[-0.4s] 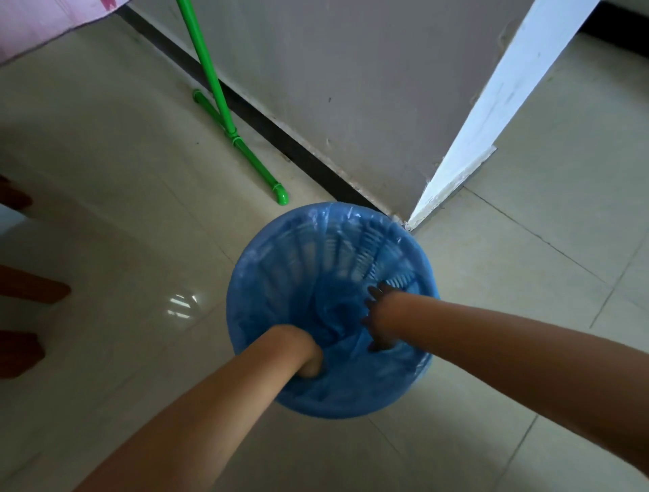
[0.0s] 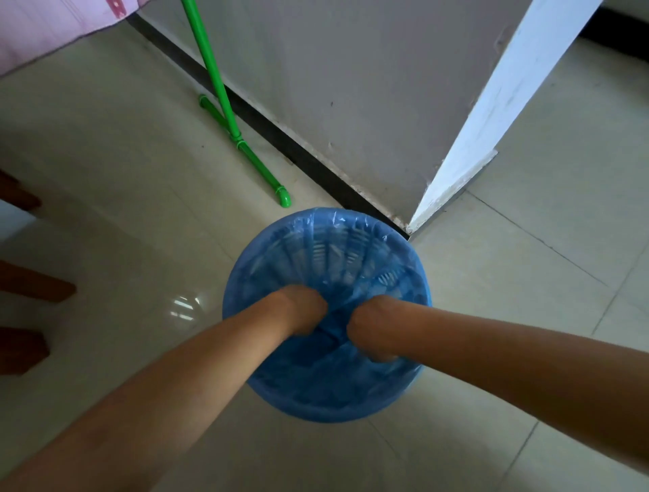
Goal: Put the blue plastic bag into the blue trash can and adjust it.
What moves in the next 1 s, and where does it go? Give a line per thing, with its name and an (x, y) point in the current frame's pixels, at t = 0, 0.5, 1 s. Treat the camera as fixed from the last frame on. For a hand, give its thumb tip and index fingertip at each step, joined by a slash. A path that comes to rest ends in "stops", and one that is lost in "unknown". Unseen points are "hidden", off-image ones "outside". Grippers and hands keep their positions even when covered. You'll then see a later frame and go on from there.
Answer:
left hand: (303, 317)/(301, 317) (312, 311)/(309, 284) (297, 304)/(297, 299)
right hand: (365, 336)/(363, 331) (358, 352)/(353, 320) (346, 322)/(333, 302)

